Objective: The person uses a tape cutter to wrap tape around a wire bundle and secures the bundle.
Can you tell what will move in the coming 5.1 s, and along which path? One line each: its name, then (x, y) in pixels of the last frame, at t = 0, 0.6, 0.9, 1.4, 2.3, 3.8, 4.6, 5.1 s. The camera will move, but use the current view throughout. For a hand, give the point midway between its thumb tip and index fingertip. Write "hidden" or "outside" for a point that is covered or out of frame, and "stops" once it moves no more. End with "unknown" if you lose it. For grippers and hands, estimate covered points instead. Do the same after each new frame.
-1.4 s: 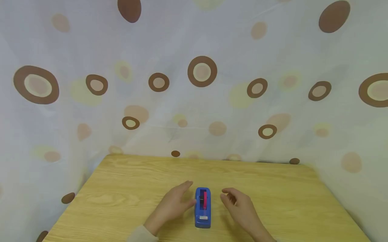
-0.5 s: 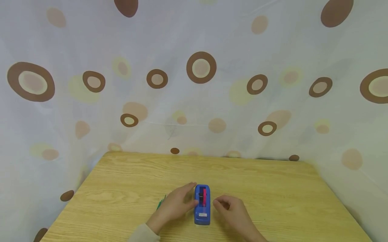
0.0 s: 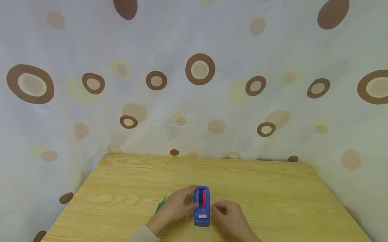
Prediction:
right hand: (213, 204) (208, 210) (207, 211) (207, 210) (207, 209) (209, 211) (207, 215) (209, 215)

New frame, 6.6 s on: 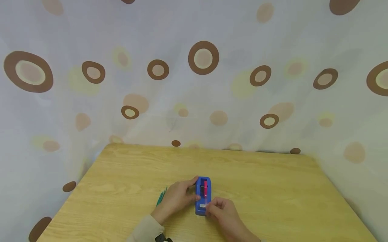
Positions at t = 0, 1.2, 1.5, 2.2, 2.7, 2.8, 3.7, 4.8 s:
clear tape strip: (206, 202) (207, 205) (206, 206) stops
left hand: (203, 183) (204, 183) (203, 183) (204, 183) (204, 183) (204, 182) (204, 183) (178, 190)
right hand: (210, 204) (212, 208) (212, 208) (212, 212) (212, 213) stops

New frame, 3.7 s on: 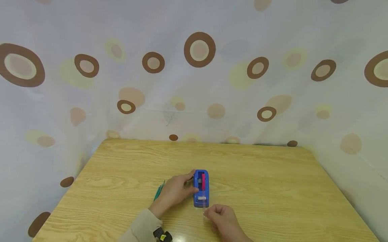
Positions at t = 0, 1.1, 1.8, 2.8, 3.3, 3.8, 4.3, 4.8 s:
green wire bundle: (157, 195) (157, 195) (157, 195) (151, 209) stops
left hand: (201, 176) (175, 184) (170, 188) (165, 196) (164, 200) stops

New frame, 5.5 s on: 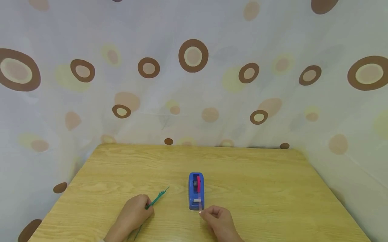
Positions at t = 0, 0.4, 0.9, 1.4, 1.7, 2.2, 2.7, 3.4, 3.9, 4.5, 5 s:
green wire bundle: (147, 210) (145, 209) (143, 208) (144, 204) (144, 202) (144, 202) (146, 202) (151, 202) (153, 203) (156, 203) (161, 205)
left hand: (158, 205) (158, 205) (157, 204) (157, 200) (157, 199) (158, 198) (160, 198) (165, 200) (166, 200) (169, 201) (174, 202)

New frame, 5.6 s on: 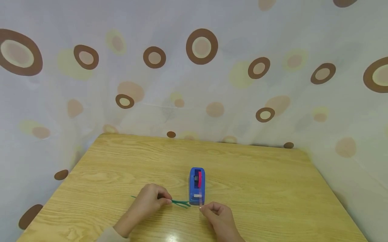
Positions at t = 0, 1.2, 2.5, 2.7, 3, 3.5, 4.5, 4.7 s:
green wire bundle: (166, 200) (174, 201) (179, 201) (180, 200) (181, 200) (182, 200) stops
left hand: (177, 198) (184, 199) (190, 199) (191, 199) (192, 199) (193, 199) stops

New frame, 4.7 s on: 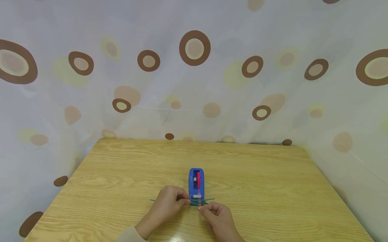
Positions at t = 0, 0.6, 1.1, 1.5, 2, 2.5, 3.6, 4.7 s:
green wire bundle: (184, 201) (186, 201) (189, 201) (190, 202) (190, 202) (191, 202) (191, 203) (191, 205)
left hand: (195, 198) (197, 198) (200, 199) (202, 199) (203, 199) (203, 199) (202, 200) (201, 203)

